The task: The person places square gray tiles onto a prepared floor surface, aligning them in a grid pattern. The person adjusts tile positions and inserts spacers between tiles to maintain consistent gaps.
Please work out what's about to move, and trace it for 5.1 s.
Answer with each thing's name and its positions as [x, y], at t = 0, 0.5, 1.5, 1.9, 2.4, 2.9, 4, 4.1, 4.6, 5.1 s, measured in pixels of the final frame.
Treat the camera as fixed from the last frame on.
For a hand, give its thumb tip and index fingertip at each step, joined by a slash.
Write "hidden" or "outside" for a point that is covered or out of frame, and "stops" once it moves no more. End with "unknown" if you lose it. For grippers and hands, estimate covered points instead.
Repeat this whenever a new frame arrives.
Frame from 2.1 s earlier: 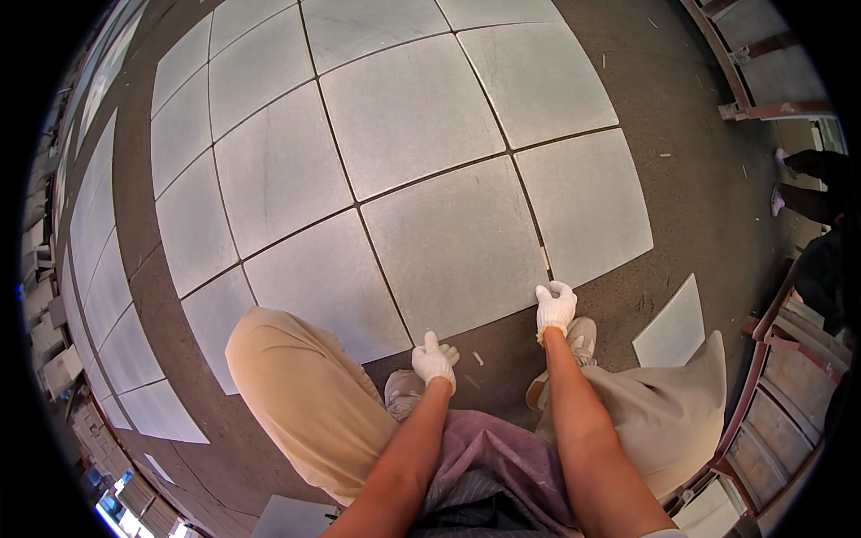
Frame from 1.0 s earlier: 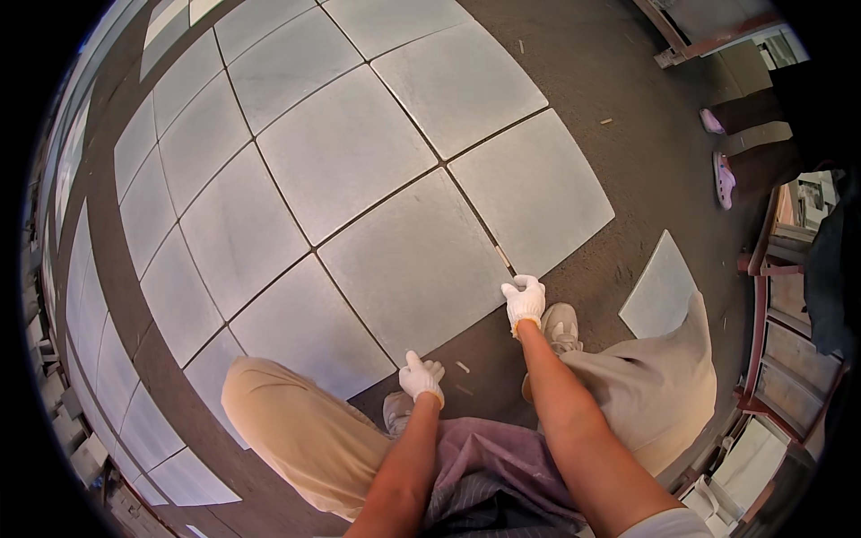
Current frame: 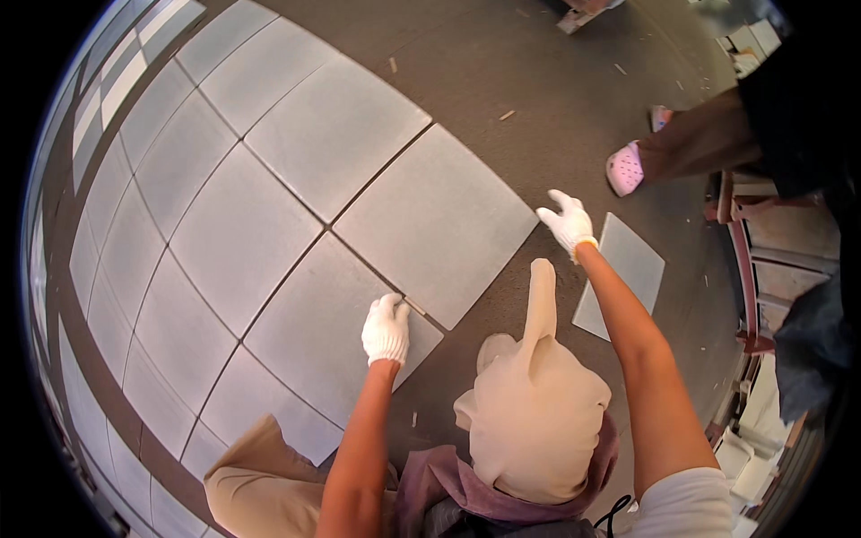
square gray tile: [627, 276] [627, 276] [627, 276] [627, 276] [627, 276] [627, 276] [609, 282] [608, 282] [608, 262] [612, 258]
left hand: [405, 305]/[399, 300] [409, 292]/[401, 297] [406, 291]/[399, 297] [406, 290]/[400, 296] [403, 291]/[396, 297] [396, 289]/[391, 296] [565, 327]/[559, 303] [566, 322]/[562, 301] [559, 314]/[557, 305] [561, 285]/[554, 262]
right hand: [542, 211]/[554, 193] [529, 218]/[537, 207] [527, 218]/[535, 208] [527, 218]/[535, 208] [525, 219]/[532, 208] [556, 259]/[574, 236] [614, 336]/[619, 343] [610, 340]/[609, 345] [605, 333]/[594, 342] [632, 324]/[624, 332]

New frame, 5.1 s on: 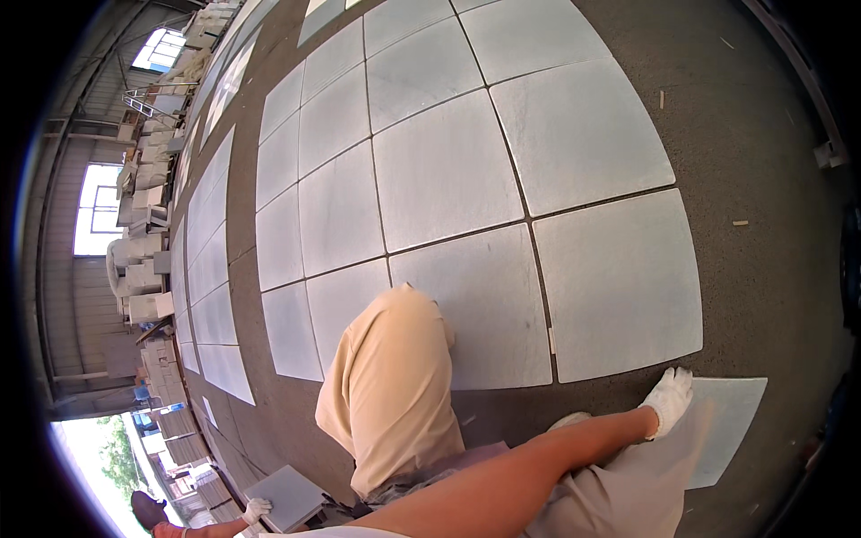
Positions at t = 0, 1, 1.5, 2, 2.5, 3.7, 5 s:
square gray tile: [722, 425] [745, 443] [756, 431] [749, 431] [756, 467] hidden hidden
left hand: [670, 415]/[682, 390] [535, 347]/[515, 342] [540, 354]/[519, 338] [479, 337]/[475, 328] [279, 513]/[282, 500] unknown
right hand: [679, 496]/[669, 495] [741, 500]/[726, 495] [753, 473]/[740, 476] [757, 451]/[748, 448] unknown

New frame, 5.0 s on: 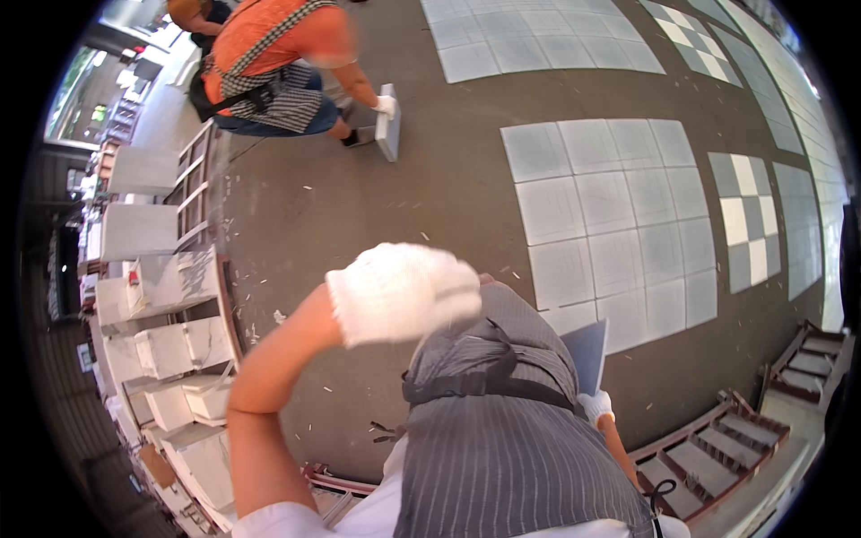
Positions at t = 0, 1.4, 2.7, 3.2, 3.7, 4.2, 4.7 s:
square gray tile: [584, 358] [576, 345] [549, 369] [479, 435] [468, 451] stops
left hand: [452, 315]/[444, 301] [399, 371]/[397, 369] [341, 348]/[344, 347] [308, 330]/[311, 334] [317, 342]/[320, 341] [334, 366]/[337, 362] [329, 378]/[330, 376]
right hand: [579, 395]/[581, 393] [570, 384]/[576, 383] [535, 388]/[544, 390] [459, 449]/[461, 450] [452, 464]/[454, 463] stops

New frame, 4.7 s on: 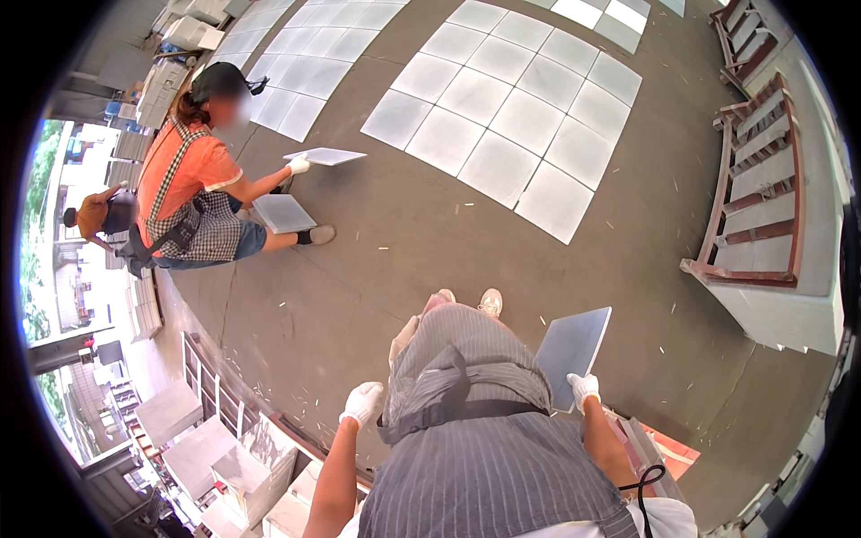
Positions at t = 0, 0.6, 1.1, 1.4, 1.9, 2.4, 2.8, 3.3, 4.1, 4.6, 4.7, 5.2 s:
square gray tile: [572, 355] [567, 355] [549, 372] [537, 381] [530, 367] [529, 362] [530, 365] [535, 367] [540, 360] [538, 357] [537, 356] [549, 351]
left hand: [380, 387]/[383, 386] [374, 397]/[378, 396] [357, 400]/[361, 398] [350, 401]/[354, 400] [354, 391]/[359, 390] [358, 388]/[362, 386] [359, 386]/[365, 384] [357, 384]/[362, 382] [361, 379]/[367, 378] [362, 379]/[368, 377] [363, 381]/[368, 379] [373, 382]/[379, 381]
right hand: [570, 377]/[574, 377] [563, 376]/[567, 372] [544, 392]/[550, 390] [531, 403]/[538, 402] [519, 405]/[527, 403] [516, 400]/[525, 401] [515, 402]/[526, 406] [519, 407]/[528, 408] [525, 399]/[533, 401] [523, 393]/[530, 398] [524, 392]/[531, 396] [540, 388]/[546, 392]

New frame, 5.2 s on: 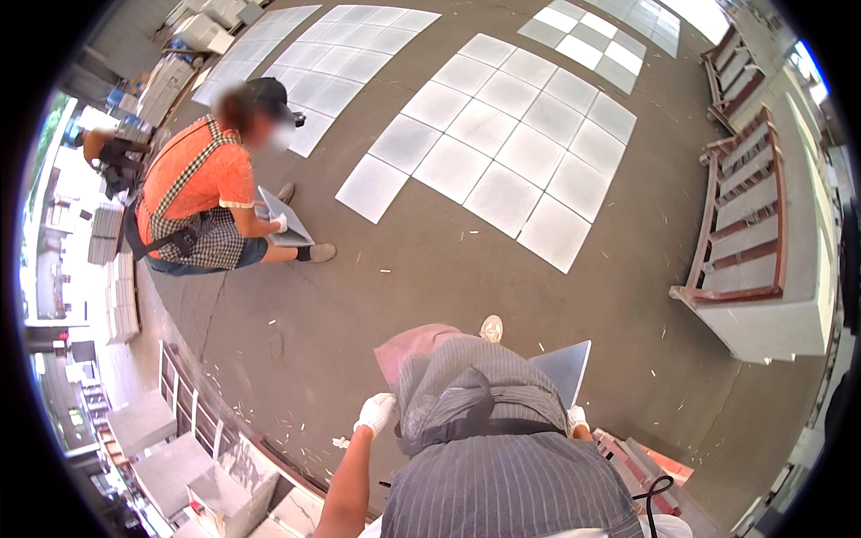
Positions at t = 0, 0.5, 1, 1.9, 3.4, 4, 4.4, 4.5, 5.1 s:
square gray tile: [564, 371] [586, 340] [562, 287] [525, 321] [532, 315] [529, 304] [541, 303] [543, 299] [536, 289]
left hand: [394, 399]/[398, 398] [388, 430]/[389, 427] [368, 380]/[369, 378] [439, 285]/[455, 303] [524, 320]/[514, 308] [521, 311]/[513, 304] [530, 313]/[528, 310] [530, 311]/[530, 310] [515, 310]/[518, 310]
right hand: [556, 406]/[559, 411] [591, 357]/[596, 358] [572, 303]/[572, 307] [545, 348]/[550, 343] [560, 346]/[552, 349] [557, 329]/[548, 331] [565, 325]/[564, 335] [567, 321]/[565, 330] [557, 310]/[554, 318]

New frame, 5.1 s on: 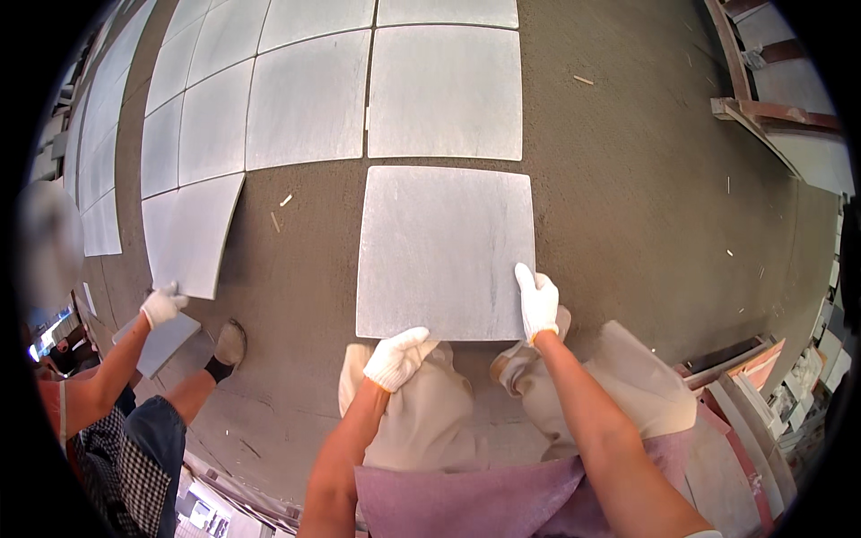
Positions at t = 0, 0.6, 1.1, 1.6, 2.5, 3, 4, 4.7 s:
square gray tile: [445, 252] [445, 239] [447, 236] [446, 231] [484, 247] [503, 239] [480, 247] [469, 257]
left hand: [421, 333]/[428, 328] [422, 322]/[428, 325] [413, 341]/[420, 343] [414, 335]/[423, 335] [406, 340]/[416, 338] [332, 249]/[322, 238] [362, 357]/[362, 348] [414, 287]/[398, 281]
right hand: [518, 268]/[521, 279] [508, 260]/[508, 272] [514, 253]/[514, 268] [512, 248]/[522, 263] [547, 270]/[550, 276] [548, 272]/[560, 274] [513, 303]/[516, 295] [492, 304]/[494, 287]

